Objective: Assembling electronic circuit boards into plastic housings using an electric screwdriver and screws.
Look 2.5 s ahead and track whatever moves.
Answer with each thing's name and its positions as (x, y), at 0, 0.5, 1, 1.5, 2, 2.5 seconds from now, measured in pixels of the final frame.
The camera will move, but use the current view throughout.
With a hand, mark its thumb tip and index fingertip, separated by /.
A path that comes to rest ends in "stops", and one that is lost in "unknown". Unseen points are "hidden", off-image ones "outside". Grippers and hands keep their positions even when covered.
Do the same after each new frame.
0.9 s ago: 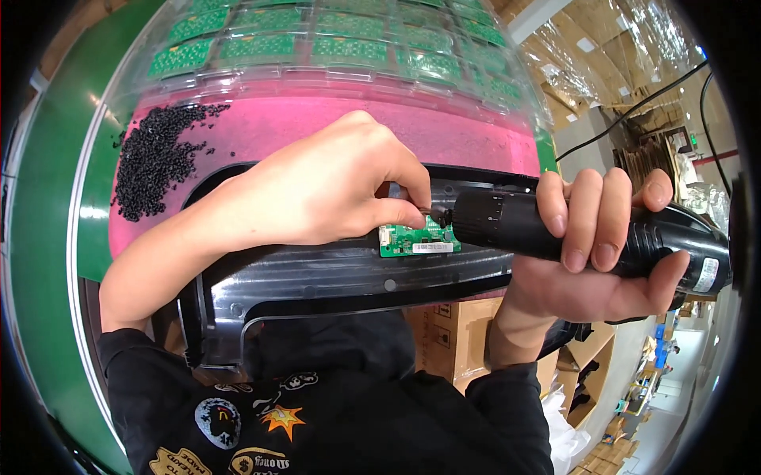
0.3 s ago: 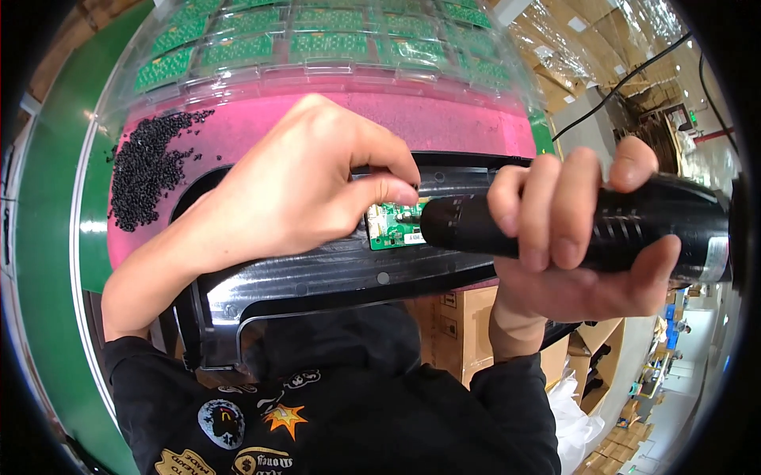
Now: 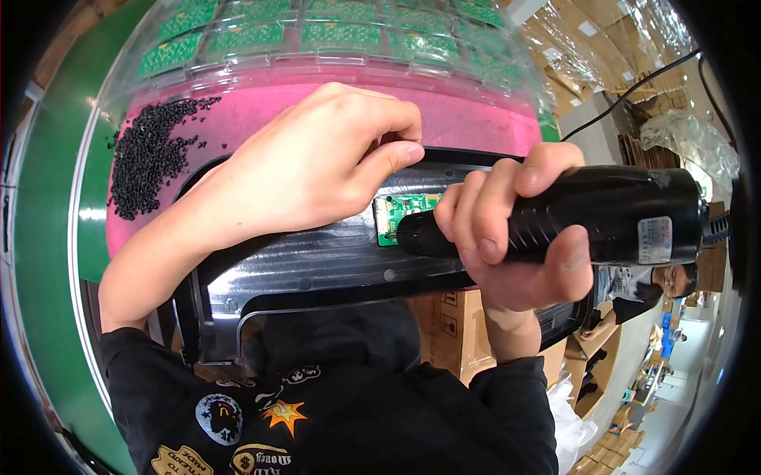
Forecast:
black electric screwdriver: (553, 221) (539, 213) (602, 242) (596, 264) (597, 256) (590, 223)
left hand: (411, 154)/(401, 146) (393, 168)/(394, 156) (423, 218)/(414, 199) (418, 233)/(420, 210) (397, 240)/(404, 199) (390, 233)/(397, 202)
right hand: (606, 231)/(530, 164) (494, 267)/(459, 165) (699, 290)/(681, 219) (689, 348)/(689, 257) (637, 280)/(588, 215) (638, 229)/(588, 181)

